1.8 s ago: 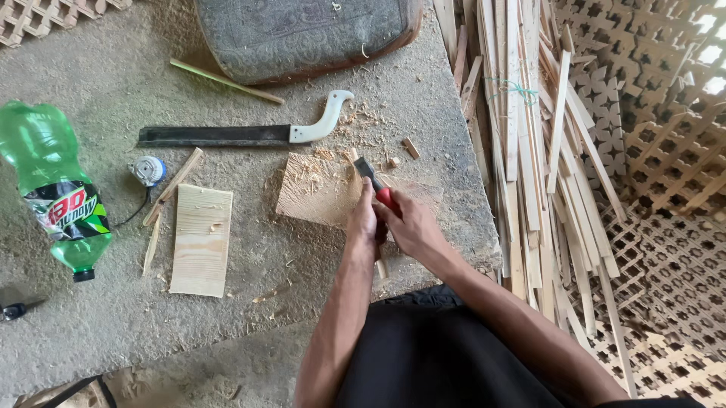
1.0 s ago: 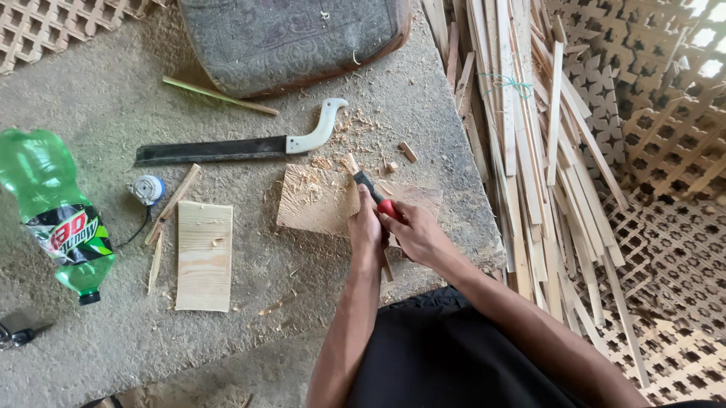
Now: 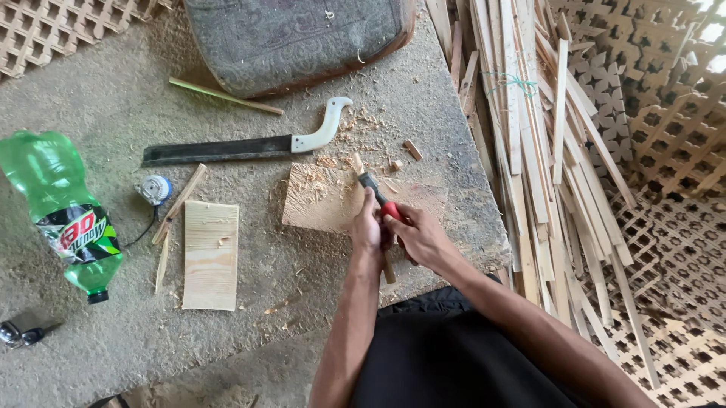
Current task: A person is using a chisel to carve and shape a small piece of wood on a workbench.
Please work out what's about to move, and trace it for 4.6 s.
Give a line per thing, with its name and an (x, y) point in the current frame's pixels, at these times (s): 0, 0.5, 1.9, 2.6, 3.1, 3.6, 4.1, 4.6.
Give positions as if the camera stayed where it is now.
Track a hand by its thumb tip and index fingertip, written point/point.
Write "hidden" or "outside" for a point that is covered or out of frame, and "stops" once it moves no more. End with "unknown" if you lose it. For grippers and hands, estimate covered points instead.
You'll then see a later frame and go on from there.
red-handled chisel: (387, 206) (384, 189) (407, 212) (408, 208) (403, 209) (412, 213) (395, 221) (395, 221)
left hand: (368, 183)/(382, 218) (368, 191)/(377, 229) (386, 200)/(386, 225) (365, 205)/(386, 229) (365, 206)/(383, 232) (370, 211)/(370, 210) (364, 202)/(357, 187) (372, 201)/(358, 187)
right hand: (387, 221)/(391, 214) (384, 209)/(389, 212) (461, 236)/(471, 202) (392, 234)/(406, 197) (411, 236)/(414, 209) (415, 225)/(410, 200) (400, 237)/(391, 211) (395, 233)/(385, 208)

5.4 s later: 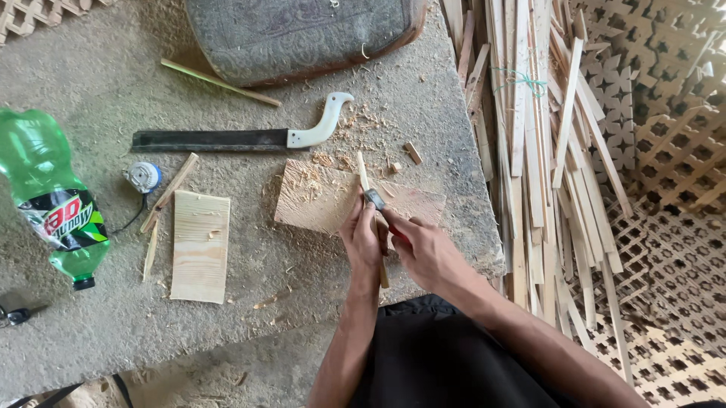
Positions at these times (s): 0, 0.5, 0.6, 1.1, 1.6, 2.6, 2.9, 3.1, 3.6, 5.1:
red-handled chisel: (390, 222) (390, 213) (387, 203) (391, 224) (391, 207) (391, 216) (389, 214) (392, 222) (389, 229) (384, 212)
right hand: (396, 242)/(384, 211) (392, 232)/(381, 203) (393, 217)/(382, 190) (395, 242)/(383, 216) (394, 222)/(385, 193) (397, 232)/(385, 205) (394, 229)/(382, 201) (393, 237)/(382, 210) (393, 244)/(383, 221) (385, 229)/(376, 203)

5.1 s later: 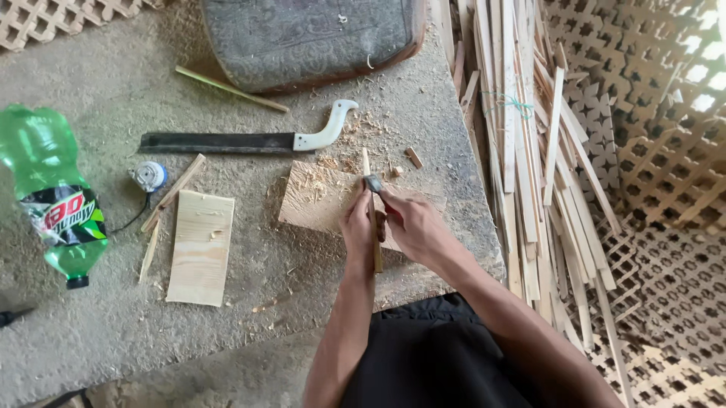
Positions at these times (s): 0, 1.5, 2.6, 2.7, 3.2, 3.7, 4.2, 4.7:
red-handled chisel: (389, 206) (396, 228) (404, 223) (408, 222) (408, 219) (396, 220) stops
left hand: (365, 189)/(361, 178) (366, 198)/(360, 182) (361, 205)/(369, 195) (362, 203)/(370, 194) (369, 200)/(375, 193) (360, 204)/(353, 191) (368, 202)/(360, 184) (370, 203)/(358, 192)
right hand: (390, 221)/(381, 197) (396, 238)/(390, 215) (400, 236)/(392, 226) (401, 231)/(396, 228) (395, 223)/(400, 232) (395, 230)/(392, 198) (403, 227)/(392, 209) (401, 222)/(392, 205)

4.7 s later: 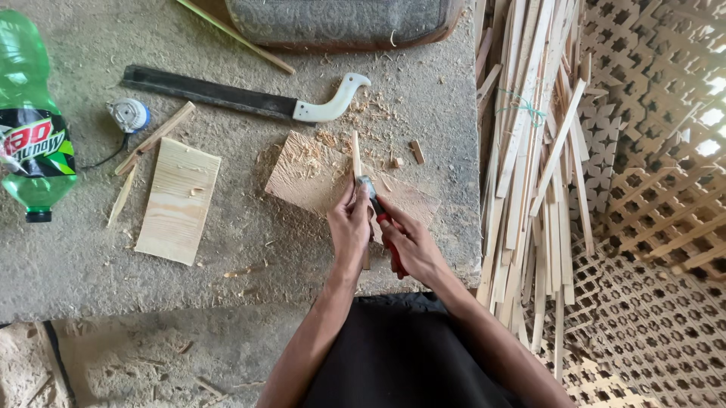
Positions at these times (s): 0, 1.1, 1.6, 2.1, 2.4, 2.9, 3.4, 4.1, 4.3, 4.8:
red-handled chisel: (382, 219) (379, 210) (378, 215) (386, 230) (390, 233) (389, 232) (390, 231) (384, 233) (376, 239) (377, 234)
thin tapered wooden stick: (361, 201) (358, 201) (355, 204) (359, 210) (359, 211) (361, 213) (362, 215) (348, 208) (353, 209) (357, 210)
left hand: (363, 195)/(352, 179) (363, 189)/(352, 181) (347, 191)/(350, 183) (364, 212)/(354, 191) (374, 219)/(351, 189) (374, 222)/(355, 193) (376, 218)/(357, 192) (344, 211)/(340, 191) (350, 207)/(349, 190) (357, 210)/(354, 194)
right hand: (390, 223)/(384, 202) (376, 210)/(375, 188) (376, 221)/(386, 192) (374, 252)/(383, 232) (378, 259)/(383, 229) (383, 259)/(382, 232) (379, 257)/(380, 235) (377, 252)/(385, 209) (378, 244)/(374, 214) (381, 237)/(375, 213)

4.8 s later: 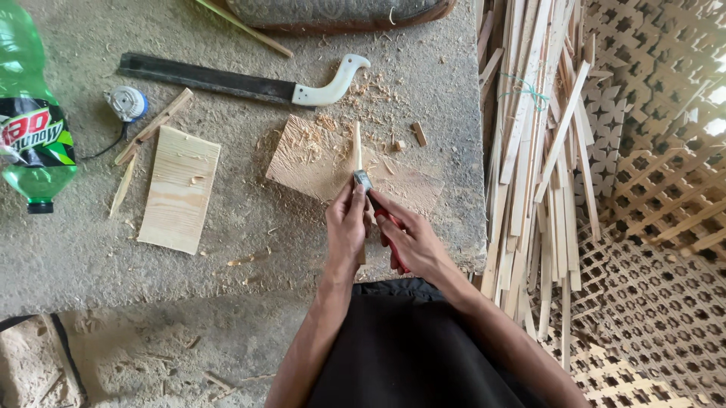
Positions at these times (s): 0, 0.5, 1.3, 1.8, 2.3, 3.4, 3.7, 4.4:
red-handled chisel: (381, 215) (382, 203) (382, 193) (384, 195) (383, 193) (416, 194) (436, 239) (438, 221)
thin tapered wooden stick: (360, 193) (361, 190) (361, 184) (364, 187) (364, 185) (364, 190) (353, 174) (378, 163)
left hand: (360, 192)/(356, 178) (363, 186)/(357, 176) (359, 178)/(357, 173) (359, 175)/(372, 190) (359, 175)/(374, 194) (368, 185)/(356, 165) (369, 224)/(351, 185) (384, 193)/(378, 168)
right hand: (385, 218)/(379, 194) (377, 209)/(370, 182) (377, 200)/(372, 175) (383, 200)/(374, 178) (382, 206)/(374, 176) (400, 211)/(412, 172) (430, 264)/(441, 231) (414, 221)/(419, 224)

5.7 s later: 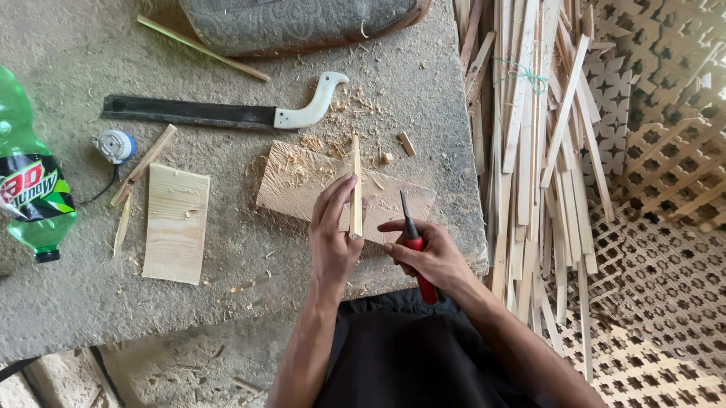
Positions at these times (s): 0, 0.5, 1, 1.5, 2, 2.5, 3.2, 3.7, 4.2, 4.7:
red-handled chisel: (414, 241) (412, 248) (389, 226) (382, 225) (381, 223) (382, 206) (388, 227) (385, 245) (385, 241) (382, 237)
thin tapered wooden stick: (356, 188) (349, 202) (351, 203) (349, 203) (352, 202) (353, 201) (356, 202) (360, 199) stops
left hand: (363, 206)/(353, 182) (360, 192)/(349, 173) (358, 190)/(348, 180) (357, 189)/(347, 184) (355, 186)/(349, 181) (354, 185)/(348, 182) (363, 186)/(353, 179) (354, 190)/(356, 174) (363, 188)/(355, 179) (356, 190)/(356, 177)
right hand: (386, 250)/(387, 232) (383, 253)/(384, 225) (376, 216)/(373, 186) (367, 213)/(364, 186) (372, 211)/(363, 183) (374, 189)/(367, 165) (371, 233)/(388, 175) (378, 252)/(376, 214) (378, 240)/(380, 209) (374, 239)/(378, 207)

